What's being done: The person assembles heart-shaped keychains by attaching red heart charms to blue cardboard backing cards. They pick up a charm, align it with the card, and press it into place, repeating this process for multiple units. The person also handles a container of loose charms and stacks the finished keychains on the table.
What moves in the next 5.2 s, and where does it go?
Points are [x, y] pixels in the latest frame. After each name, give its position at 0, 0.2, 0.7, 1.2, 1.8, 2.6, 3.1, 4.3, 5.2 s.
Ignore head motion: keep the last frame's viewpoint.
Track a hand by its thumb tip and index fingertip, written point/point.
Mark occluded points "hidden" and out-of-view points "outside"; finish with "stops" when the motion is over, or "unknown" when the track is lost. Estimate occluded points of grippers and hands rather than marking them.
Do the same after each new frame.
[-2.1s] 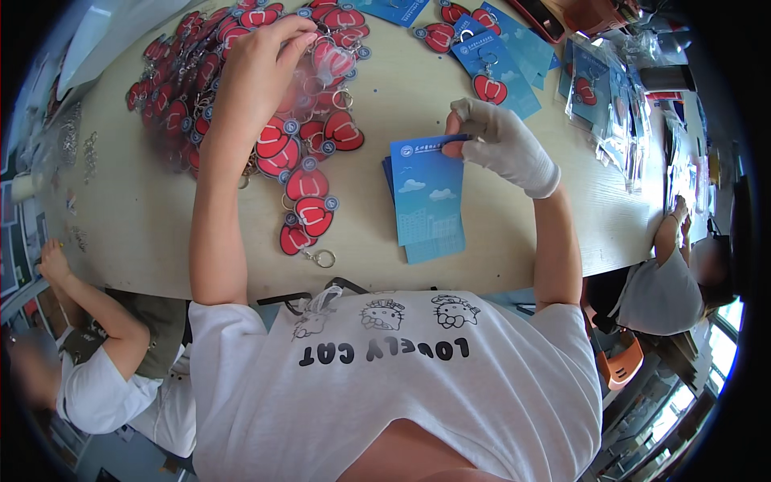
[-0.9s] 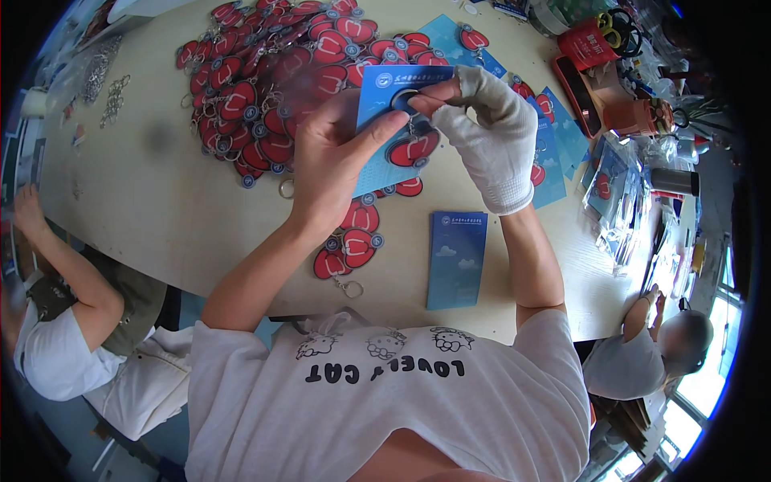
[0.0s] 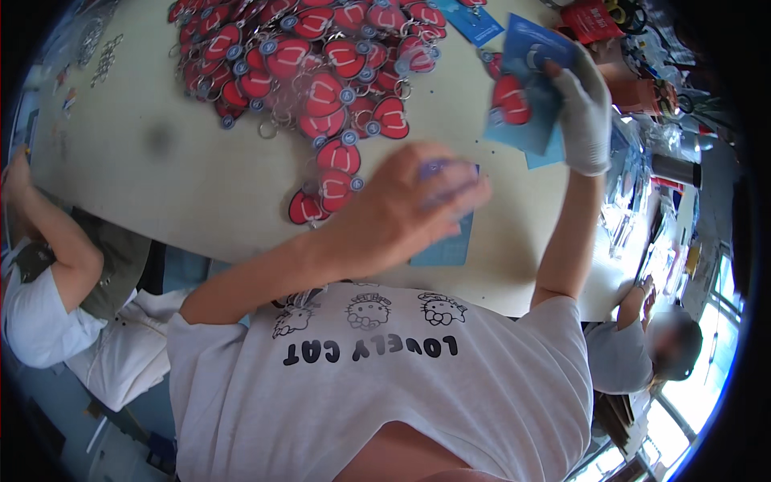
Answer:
stack of blue cards: [443, 235] [438, 205] [382, 219] [386, 224] [382, 229] [392, 240] stops
blue backing card: [530, 84] [543, 94] [543, 94] [543, 94] [543, 94] [543, 94] [543, 94] hidden hidden
red heart keychain: [511, 99] [530, 88] [530, 88] [530, 88] [530, 88] [530, 88] [530, 88] hidden hidden
blue backing card: [443, 229] [438, 205] [383, 220] [386, 222] [374, 209] [366, 226] [417, 141] [525, 90] [525, 90]
red heart keychain: hidden hidden [402, 53] [506, 116] [412, 171] [422, 177] [417, 186] [501, 90] [501, 90]
left hand: [445, 234]/[484, 191] [447, 270]/[461, 241] [425, 269]/[417, 235] [394, 218]/[347, 182] [380, 191]/[335, 157] [348, 195]/[333, 184] [413, 161]/[403, 140] [327, 181]/[291, 152] [369, 222]/[338, 171]
right hand: [554, 66]/[550, 42] [557, 70]/[581, 51] [416, 89]/[410, 78] [513, 122]/[497, 112] [424, 191]/[414, 182] [446, 183]/[430, 177] [440, 156]/[439, 137] [480, 119]/[493, 89] [456, 140]/[458, 115]

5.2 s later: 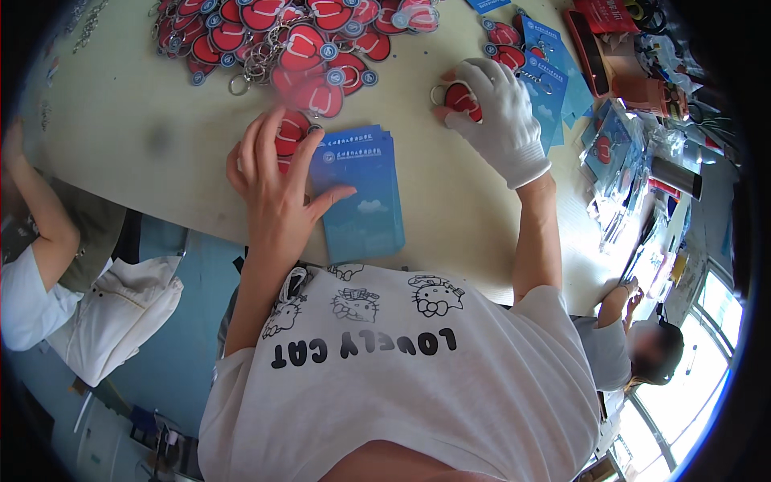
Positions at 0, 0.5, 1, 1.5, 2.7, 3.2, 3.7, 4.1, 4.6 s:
blue backing card: [359, 195] [345, 178] [428, 129] [415, 144] [549, 129] stops
red heart keychain: [461, 100] [476, 151] [429, 164] [408, 187] [512, 110] stops
blue backing card: hidden hidden hidden hidden [352, 213] [352, 213] [359, 193] [349, 187] [363, 176]
red heart keychain: [289, 130] [289, 130] [289, 130] [289, 130] [362, 144] [452, 186] [408, 191] [401, 180] [435, 203]
left hand: [348, 189]/[318, 131] [335, 175]/[306, 152] [423, 131]/[421, 110] [409, 127]/[392, 83] [343, 162]/[343, 141] [358, 190]/[314, 153] [336, 159]/[313, 150] [317, 150]/[307, 145] [323, 147]/[319, 130]
right hand: [453, 109]/[458, 82] [491, 142]/[496, 130] [448, 129]/[454, 110] [447, 140]/[476, 65] [366, 128]/[357, 113] [478, 168]/[476, 161] [414, 206]/[415, 188] [414, 189]/[408, 174] [470, 189]/[465, 168]

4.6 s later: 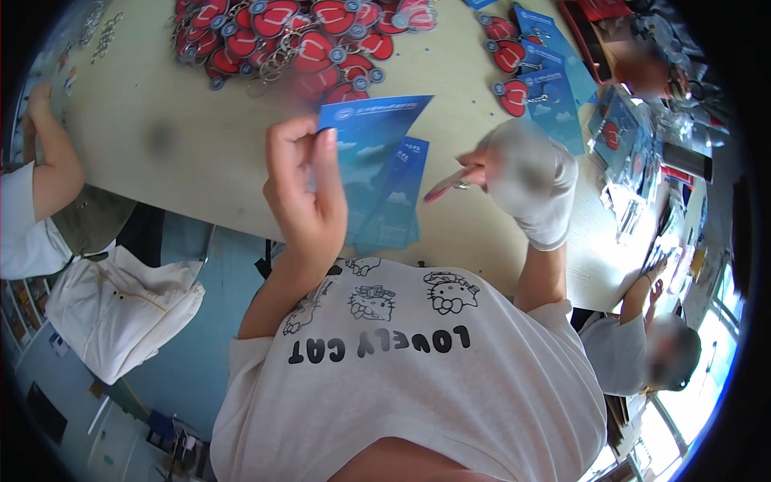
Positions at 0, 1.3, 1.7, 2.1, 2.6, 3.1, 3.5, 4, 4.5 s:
blue backing card: [365, 151] [526, 123] [526, 123] [526, 123] [526, 123] [526, 123] [526, 123] hidden hidden
red heart keychain: [443, 187] [505, 72] [505, 72] [505, 72] [505, 72] [505, 72] [505, 72] hidden hidden
blue backing card: hidden [347, 176] [347, 176] [347, 176] [369, 154] [383, 138] [385, 149] [535, 113] [526, 113]
red heart keychain: [281, 164] [281, 164] [266, 161] [402, 185] [425, 167] [393, 156] [387, 191] [516, 103] hidden
left hand: [332, 135]/[329, 120] [297, 174]/[289, 140] [294, 159]/[273, 141] [389, 196]/[380, 157] [359, 134]/[346, 132] [375, 146]/[369, 128] [362, 138]/[363, 126] [324, 132]/[301, 120] [368, 172]/[343, 143]
right hand: [475, 170]/[468, 149] [545, 105]/[569, 74] [354, 175]/[349, 170] [443, 148]/[428, 146] [439, 169]/[434, 151] [411, 146]/[420, 125] [410, 158]/[418, 122] [548, 92]/[565, 66] [425, 86]/[433, 64]

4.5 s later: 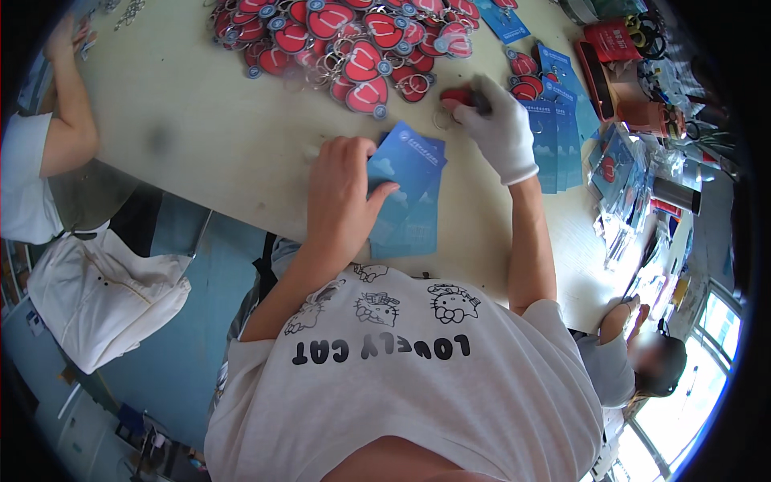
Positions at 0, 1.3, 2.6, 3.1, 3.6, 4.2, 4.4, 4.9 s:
blue backing card: [398, 175] [454, 131] [530, 96] [530, 96] [530, 96] [530, 96] [530, 96] hidden
red heart keychain: [458, 100] [467, 156] [483, 66] stops
blue backing card: hidden hidden [402, 191] [389, 181] [393, 135] [427, 147] [428, 161] [552, 130]
red heart keychain: hidden hidden hidden [383, 58] [413, 160] [419, 189] [421, 203] [487, 146]
left hand: [393, 183]/[375, 151] [456, 142]/[448, 125] [409, 174]/[374, 125] [385, 152]/[372, 144] [372, 106]/[372, 92] [414, 128]/[401, 89] [427, 143]/[400, 85] [402, 184]/[375, 148]
right hand: [454, 109]/[463, 90] [478, 144]/[485, 128] [488, 91]/[504, 64] [377, 56]/[382, 48] [454, 119]/[444, 98] [454, 131]/[459, 83] [450, 143]/[458, 88] [464, 90]/[469, 64]

